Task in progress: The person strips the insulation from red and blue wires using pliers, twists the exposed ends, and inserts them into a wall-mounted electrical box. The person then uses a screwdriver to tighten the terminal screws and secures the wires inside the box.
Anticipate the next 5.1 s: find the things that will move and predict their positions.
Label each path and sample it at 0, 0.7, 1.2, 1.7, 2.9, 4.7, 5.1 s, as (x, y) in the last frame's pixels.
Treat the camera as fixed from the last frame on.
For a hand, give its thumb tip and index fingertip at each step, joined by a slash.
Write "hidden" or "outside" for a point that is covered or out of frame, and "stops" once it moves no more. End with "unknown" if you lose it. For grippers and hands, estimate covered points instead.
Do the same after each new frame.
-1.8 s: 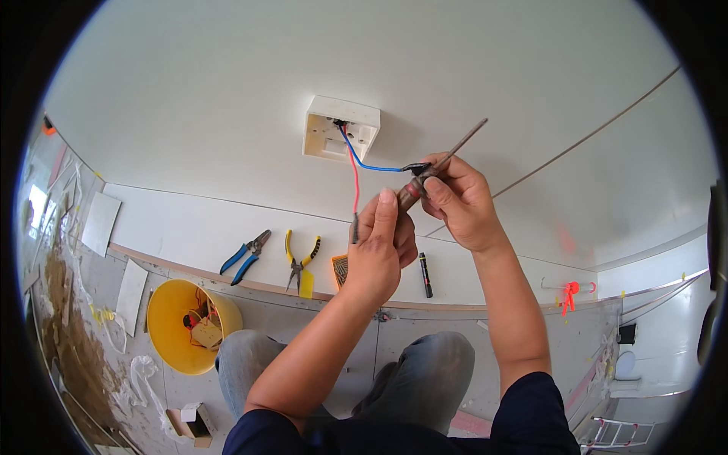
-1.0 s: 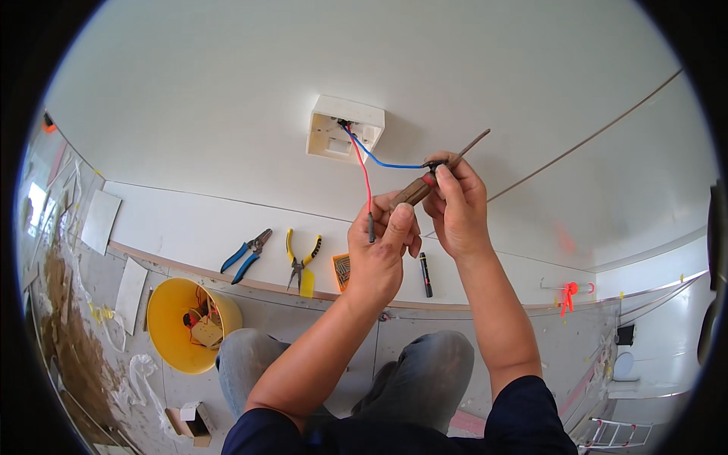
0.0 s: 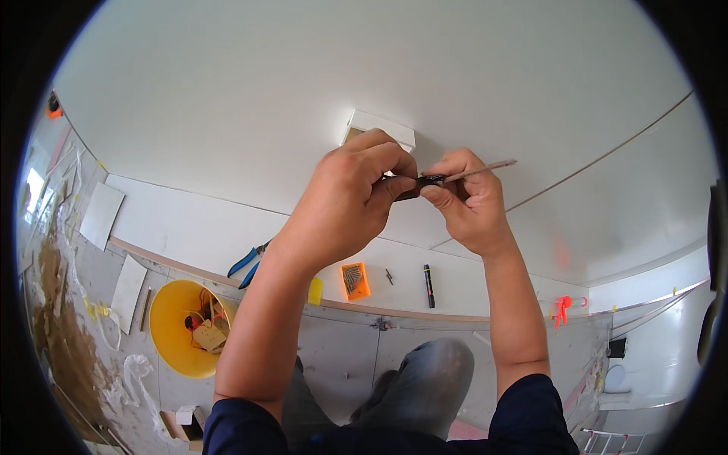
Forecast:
screwdriver with black tape around its brown handle: (441, 180) (432, 170) (417, 159) (390, 136) (350, 110) (413, 154) (407, 157)
blue wire: hidden hidden hidden (360, 155) (334, 127) hidden (362, 151)
left hand: (403, 177)/(403, 176) (399, 178)/(395, 174) (388, 174)/(384, 171) (372, 161)/(364, 158) (341, 136)/(332, 129) (392, 162)/(384, 158) (378, 153)/(378, 128)
right hand: (420, 188)/(425, 176) (413, 178)/(413, 161) (410, 169)/(395, 153) (390, 148)/(373, 143) (346, 125)/(346, 119) (420, 158)/(399, 145) (404, 172)/(394, 155)

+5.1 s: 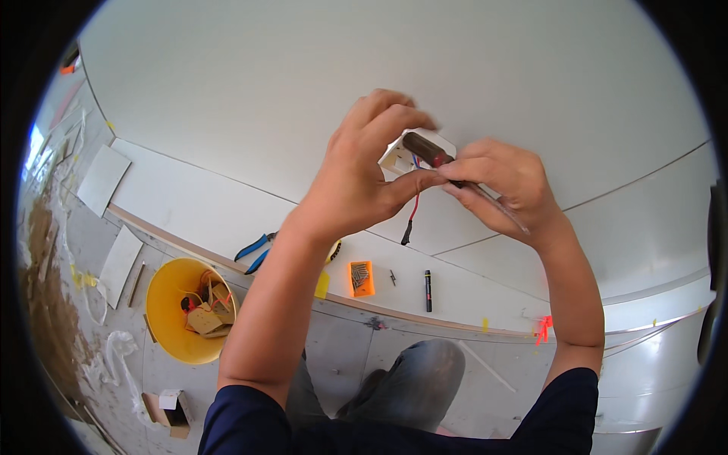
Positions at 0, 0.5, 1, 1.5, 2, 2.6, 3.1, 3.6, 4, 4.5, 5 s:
screwdriver with black tape around its brown handle: (457, 174) (428, 159) (411, 153) (430, 178) (448, 186) (450, 186) (435, 167) (436, 148) (437, 154) (444, 144) (440, 141)
left hand: (429, 165)/(435, 142) (418, 171)/(417, 155) (407, 169)/(409, 151) (419, 190)/(415, 170) (409, 189)/(432, 172) (430, 187)/(426, 182) (413, 173)/(411, 148) (423, 168)/(411, 161) (422, 173)/(413, 170) (424, 156)/(422, 165) (419, 153)/(412, 151)
right hand: (449, 186)/(449, 171) (436, 167)/(435, 150) (423, 157)/(423, 151) (419, 194)/(435, 177) (431, 193)/(444, 180) (447, 190)/(447, 174) (421, 183)/(430, 151) (434, 160)/(441, 150) (437, 164)/(437, 153) (447, 148)/(433, 134) (441, 150)/(429, 142)

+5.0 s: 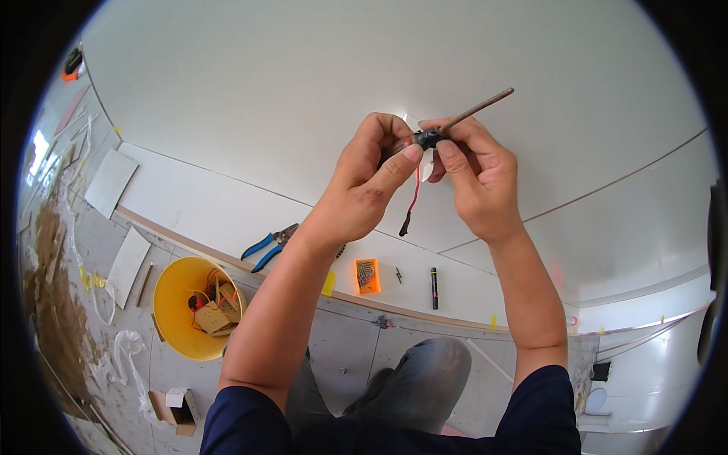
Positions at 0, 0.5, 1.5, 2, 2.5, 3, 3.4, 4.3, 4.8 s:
screwdriver with black tape around its brown handle: (437, 134) (445, 161) (475, 189) (470, 161) (460, 161) (456, 191) (453, 192) (395, 153) (410, 168)
left hand: (416, 147)/(409, 145) (428, 171)/(413, 156) (451, 184)/(451, 172) (448, 168)/(439, 165) (437, 165)/(432, 161) (435, 189)/(430, 185) (433, 196)/(429, 191) (383, 174)/(375, 158) (404, 197)/(390, 174)
right hand: (438, 143)/(426, 136) (445, 161)/(444, 157) (460, 198)/(460, 178) (462, 171)/(456, 153) (444, 175)/(447, 155) (455, 186)/(451, 177) (462, 190)/(448, 184) (403, 167)/(396, 157) (411, 159)/(405, 149)

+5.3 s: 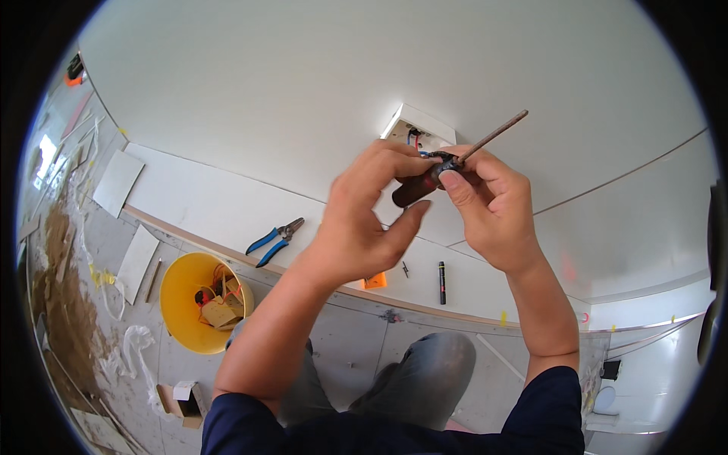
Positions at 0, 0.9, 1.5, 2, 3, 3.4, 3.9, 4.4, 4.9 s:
screwdriver with black tape around its brown handle: (454, 163) (442, 151) (406, 117) (372, 126) (378, 132) (412, 140) (427, 133) (417, 115) (422, 122)
blue wire: (416, 148) (402, 140) (393, 136) hidden hidden hidden hidden hidden hidden
left hand: (415, 195)/(412, 169) (432, 163)/(430, 172) (376, 128)/(390, 105) (364, 147)/(365, 130) (388, 168)/(360, 150) (399, 188)/(391, 159) (398, 150)/(400, 140) (405, 149)/(405, 146) (412, 149)/(407, 142)
right hand: (441, 175)/(433, 161) (461, 139)/(439, 124) (411, 135)/(395, 113) (390, 145)/(383, 138) (379, 133)/(374, 133) (404, 167)/(395, 149) (428, 150)/(421, 141) (426, 137)/(431, 121) (439, 141)/(413, 124)

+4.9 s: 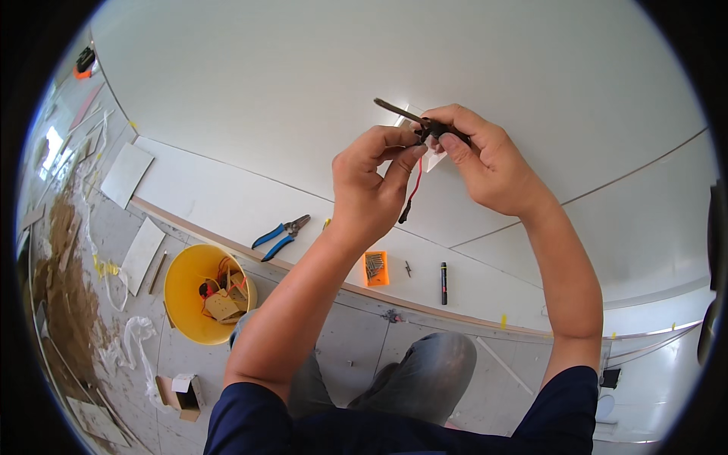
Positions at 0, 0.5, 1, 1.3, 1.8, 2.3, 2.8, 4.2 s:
screwdriver with black tape around its brown handle: (427, 124) (411, 139) (385, 115) (372, 128) (367, 124) (402, 137) (439, 131) (421, 114)
left hand: (416, 149)/(412, 142) (395, 152)/(398, 146) (375, 125)/(372, 103) (360, 146)/(345, 136) (373, 142)/(356, 140) (405, 154)/(382, 147) (438, 155)/(413, 146) (411, 131)/(417, 112)
right hand: (441, 141)/(418, 125) (432, 134)/(400, 129) (400, 127)/(377, 118) (386, 144)/(376, 141) (392, 135)/(386, 135) (404, 135)/(398, 134) (435, 139)/(429, 132) (430, 122)/(411, 114)

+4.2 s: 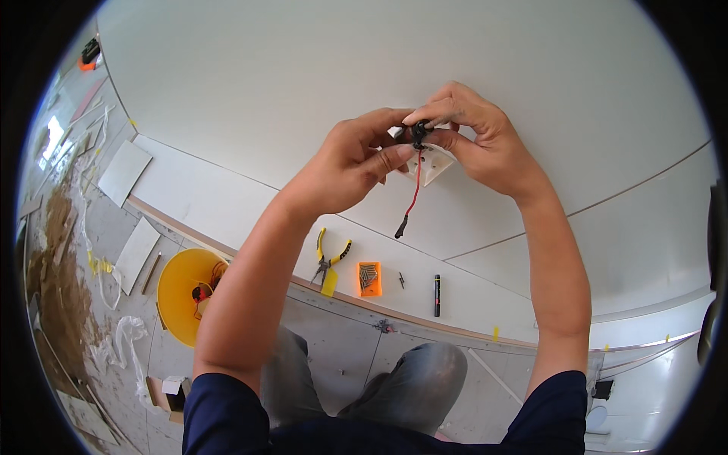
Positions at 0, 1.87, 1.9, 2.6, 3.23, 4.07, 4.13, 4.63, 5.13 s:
screwdriver with black tape around its brown handle: (423, 129) (448, 129) (448, 129) (441, 119) (443, 137) (442, 130) (443, 129) (439, 130) (421, 119)
left hand: (412, 146)/(419, 126) (416, 151)/(423, 142) (419, 147)/(423, 144) (421, 144)/(415, 142) (422, 158)/(416, 153) (417, 153)/(412, 147) (418, 155)/(415, 150) (420, 151)/(417, 141) (404, 136)/(399, 124)
right hand: (431, 136)/(413, 128) (434, 154)/(436, 147) (434, 154)/(436, 149) (437, 143)/(435, 139) (444, 140)/(424, 125) (438, 145)/(428, 133) (441, 142)/(430, 131) (439, 144)/(431, 132) (406, 142)/(408, 117)

